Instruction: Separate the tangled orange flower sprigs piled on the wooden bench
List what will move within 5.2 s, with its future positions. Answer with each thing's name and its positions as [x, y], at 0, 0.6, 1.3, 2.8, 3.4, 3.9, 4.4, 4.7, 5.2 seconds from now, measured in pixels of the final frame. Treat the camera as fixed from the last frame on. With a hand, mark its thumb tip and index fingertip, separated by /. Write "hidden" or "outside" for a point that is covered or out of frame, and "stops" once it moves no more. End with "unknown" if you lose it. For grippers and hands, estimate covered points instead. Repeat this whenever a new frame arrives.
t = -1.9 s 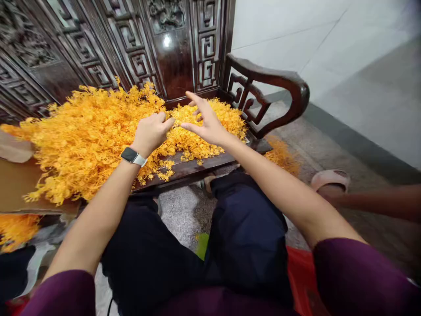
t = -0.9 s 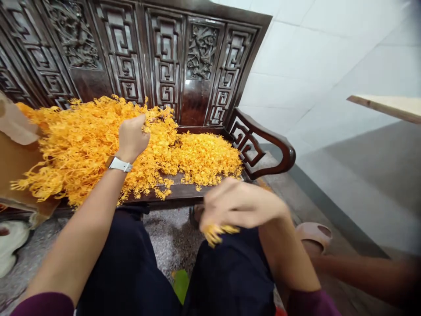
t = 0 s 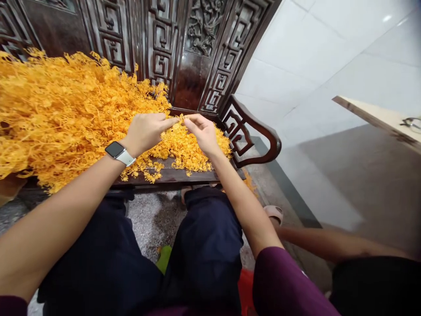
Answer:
tangled orange flower sprig: [179, 121] [157, 115] [177, 132] [179, 117] [169, 91] [141, 40] [176, 76] [195, 95] [232, 158]
left hand: [162, 127]/[178, 123] [142, 124]/[149, 119] [165, 140]/[170, 137] [176, 119]/[177, 114] [167, 97]/[172, 94] [128, 17]/[149, 35] unknown
right hand: [189, 116]/[186, 119] [211, 139]/[213, 152] [174, 139]/[176, 134] [190, 116]/[192, 121] [211, 177]/[209, 178] [212, 120]/[208, 115] [208, 150]/[199, 146] [217, 151]/[209, 143] [262, 192]/[248, 179]

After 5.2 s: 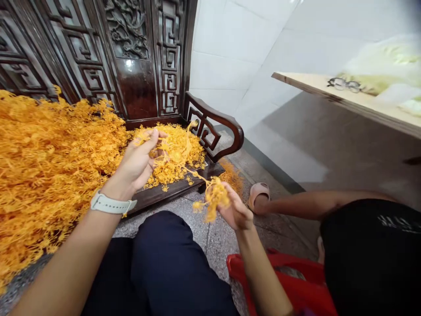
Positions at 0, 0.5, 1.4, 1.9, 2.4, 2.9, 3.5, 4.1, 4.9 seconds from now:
tangled orange flower sprig: [191, 171] [197, 175] [186, 180] [168, 186] [164, 190] [161, 199] [143, 214] [166, 191] [167, 193]
left hand: [161, 131]/[164, 137] [209, 164]/[207, 165] [194, 159]/[191, 167] [179, 173]/[172, 178] [172, 167]/[165, 170] [149, 141]/[143, 149] [144, 135]/[147, 139] [161, 184]/[150, 186] [165, 173]/[163, 178]
right hand: [232, 198]/[217, 184] [195, 173]/[197, 162] [188, 183]/[184, 182] [177, 187]/[174, 184] [170, 191]/[166, 188] [168, 198]/[164, 196] [146, 213]/[142, 216] [167, 188]/[166, 191] [178, 209]/[169, 213]

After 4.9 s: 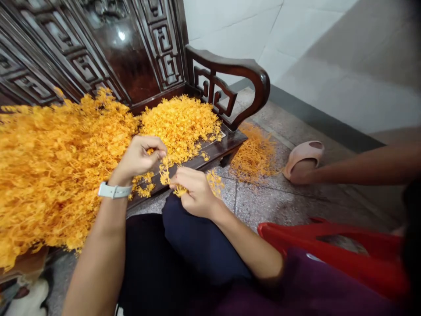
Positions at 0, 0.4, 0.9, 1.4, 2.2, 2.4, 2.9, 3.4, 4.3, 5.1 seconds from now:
tangled orange flower sprig: [170, 176] [191, 180] [203, 176] [211, 189] [197, 184] [199, 179] [206, 173] [158, 188] [109, 204] [95, 191]
left hand: [165, 156]/[164, 161] [179, 159]/[172, 167] [192, 181]/[186, 182] [179, 164]/[171, 170] [205, 154]/[208, 156] [203, 151]/[206, 146] [203, 167]/[196, 173] [147, 150]/[151, 164] [53, 136]/[66, 157] [64, 140]/[76, 155]
right hand: [184, 190]/[173, 196] [209, 183]/[200, 189] [216, 176]/[206, 174] [218, 181]/[211, 187] [198, 180]/[192, 180] [201, 176]/[197, 175] [214, 165]/[209, 168] [169, 188]/[175, 201] [156, 233]/[162, 246] [147, 177]/[158, 190]

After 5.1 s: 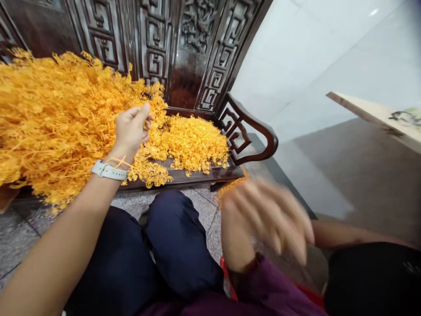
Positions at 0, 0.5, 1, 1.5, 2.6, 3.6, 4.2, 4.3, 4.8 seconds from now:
tangled orange flower sprig: [141, 154] [165, 177] [199, 185] [206, 192] [207, 185] [221, 197] [219, 183] [221, 170] [220, 174]
left hand: [150, 104]/[150, 119] [195, 127]/[191, 142] [215, 153]/[207, 148] [224, 157]/[224, 149] [218, 167]/[224, 157] [201, 178]/[195, 177] [211, 136]/[208, 147] [215, 134]/[214, 148] [243, 164]/[239, 160]
right hand: [202, 163]/[199, 176] [205, 168]/[201, 164] [205, 168]/[204, 170] [214, 168]/[211, 167] [216, 172]/[215, 170] [233, 176]/[227, 175] [228, 178]/[226, 165] [227, 174]/[233, 155] [227, 164]/[243, 140]

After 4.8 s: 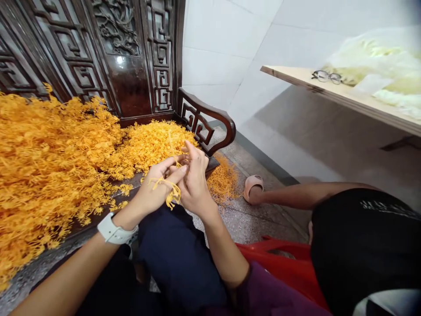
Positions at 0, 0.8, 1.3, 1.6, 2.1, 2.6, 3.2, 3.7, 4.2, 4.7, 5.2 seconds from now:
tangled orange flower sprig: [171, 184] [146, 191] [126, 158] [126, 162] [134, 169] [156, 170] [151, 181] [156, 188] [167, 198] [178, 187] [178, 198]
left hand: [190, 166]/[191, 160] [158, 150]/[155, 170] [123, 136]/[136, 142] [127, 137]/[139, 144] [145, 145]/[149, 151] [157, 165]/[155, 160] [149, 159]/[146, 162] [147, 175]/[148, 173] [144, 182]/[144, 186] [126, 162]/[126, 178] [107, 190]/[126, 187]
right hand: [177, 171]/[182, 142] [178, 185]/[182, 186] [221, 277]/[208, 259] [172, 132]/[160, 145] [143, 167]/[147, 163] [157, 164]/[163, 163] [153, 164]/[156, 163] [154, 175]/[156, 175] [163, 181]/[157, 183] [184, 166]/[179, 172] [184, 186]/[177, 188]

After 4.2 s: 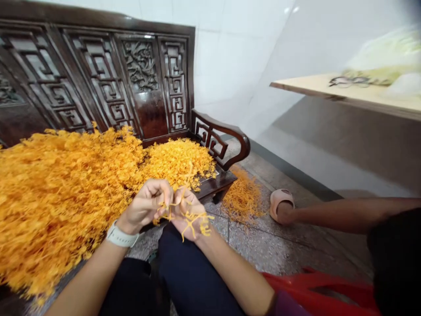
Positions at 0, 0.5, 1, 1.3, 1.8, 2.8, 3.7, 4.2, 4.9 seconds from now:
tangled orange flower sprig: [186, 213] [196, 203] [196, 213] [192, 220] [183, 200] [174, 189] [166, 236] [170, 267] [205, 186]
left hand: [167, 198]/[166, 202] [156, 184]/[153, 195] [142, 206]/[153, 203] [151, 161]/[155, 163] [162, 172]/[164, 176] [180, 174]/[173, 175] [151, 159]/[142, 162] unknown
right hand: [182, 198]/[177, 199] [200, 183]/[196, 188] [201, 202]/[195, 204] [197, 215]/[191, 215] [184, 186]/[186, 189] [174, 189]/[173, 193] [163, 253]/[170, 251] [201, 310]/[188, 285] [202, 181]/[201, 185]

